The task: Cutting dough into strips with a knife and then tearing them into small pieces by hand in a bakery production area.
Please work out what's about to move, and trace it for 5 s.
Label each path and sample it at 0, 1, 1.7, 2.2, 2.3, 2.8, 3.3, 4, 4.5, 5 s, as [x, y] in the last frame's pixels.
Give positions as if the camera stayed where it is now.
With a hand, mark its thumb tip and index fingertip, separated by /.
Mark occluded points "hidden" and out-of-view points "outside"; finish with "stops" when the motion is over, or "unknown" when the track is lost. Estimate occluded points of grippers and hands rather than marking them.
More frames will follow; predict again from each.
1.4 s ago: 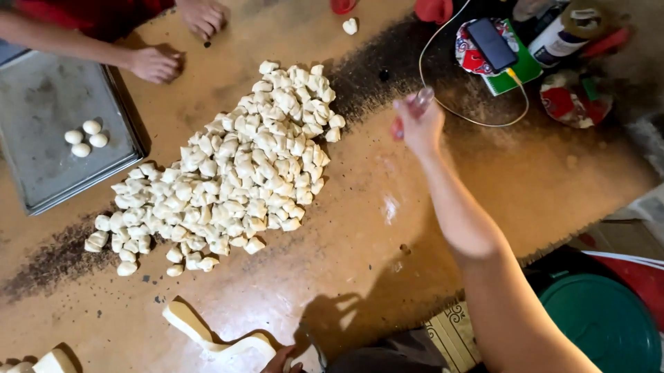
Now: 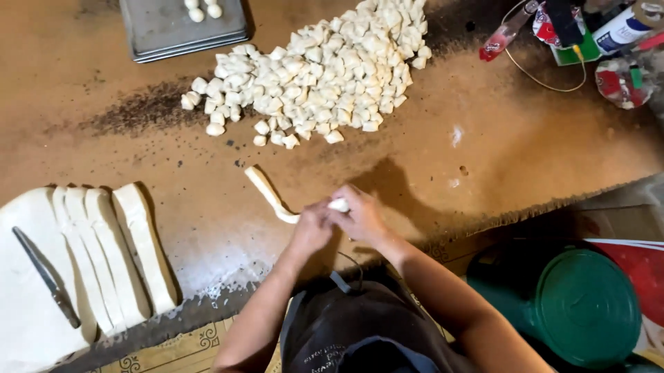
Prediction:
long dough strip: [283, 211] [289, 209] [272, 195] [279, 204] [277, 187] [284, 189] [264, 179] [263, 193] [341, 193] [317, 195]
left hand: [337, 214]/[335, 218] [335, 199]/[339, 157] [322, 195]/[333, 173] [316, 196]/[322, 171] [324, 186]/[327, 174] [318, 189]/[322, 146] [302, 204]/[312, 170] [300, 196]/[299, 166] [349, 214]/[346, 219] [322, 201]/[321, 203]
right hand: [326, 210]/[331, 197] [335, 189]/[335, 170] [317, 197]/[318, 186] [318, 199]/[319, 186] [316, 191]/[317, 182] [316, 189]/[319, 179] [300, 192]/[308, 161] [297, 194]/[296, 180] [331, 193]/[343, 187] [312, 195]/[314, 189]

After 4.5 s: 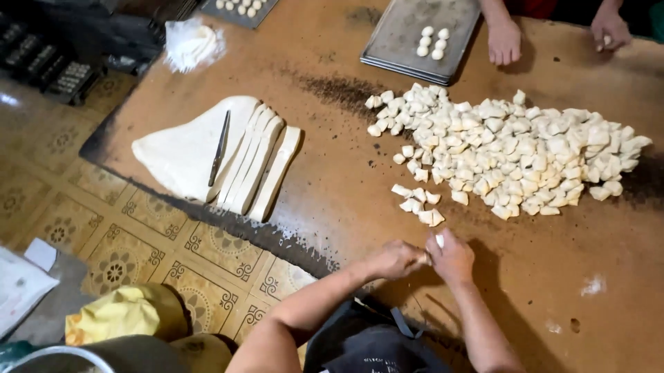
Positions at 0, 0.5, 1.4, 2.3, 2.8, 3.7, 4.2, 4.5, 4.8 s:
long dough strip: [434, 249] [412, 235] [412, 256] [396, 216] [397, 221] hidden hidden hidden hidden
long dough strip: [276, 173] [276, 173] [276, 173] [276, 173] [276, 173] [276, 173] [276, 173] [270, 172] [302, 197]
handful of torn dough pieces: [419, 204] [419, 204] [419, 204] [419, 204] [419, 204] [430, 190] hidden hidden hidden
left hand: [428, 269]/[422, 272] [412, 244]/[409, 245] [416, 265]/[415, 265] [385, 224]/[412, 209] [383, 222]/[417, 191] [420, 194]/[433, 173] [305, 200]/[313, 182] [258, 201]/[254, 181] [264, 199]/[264, 175]
right hand: [425, 242]/[438, 246] [409, 231]/[414, 228] [418, 249]/[432, 225] [382, 217]/[388, 212] [391, 221]/[399, 208] [431, 200]/[440, 186] [313, 157]/[316, 161] [268, 150]/[274, 142] [303, 175]/[307, 166]

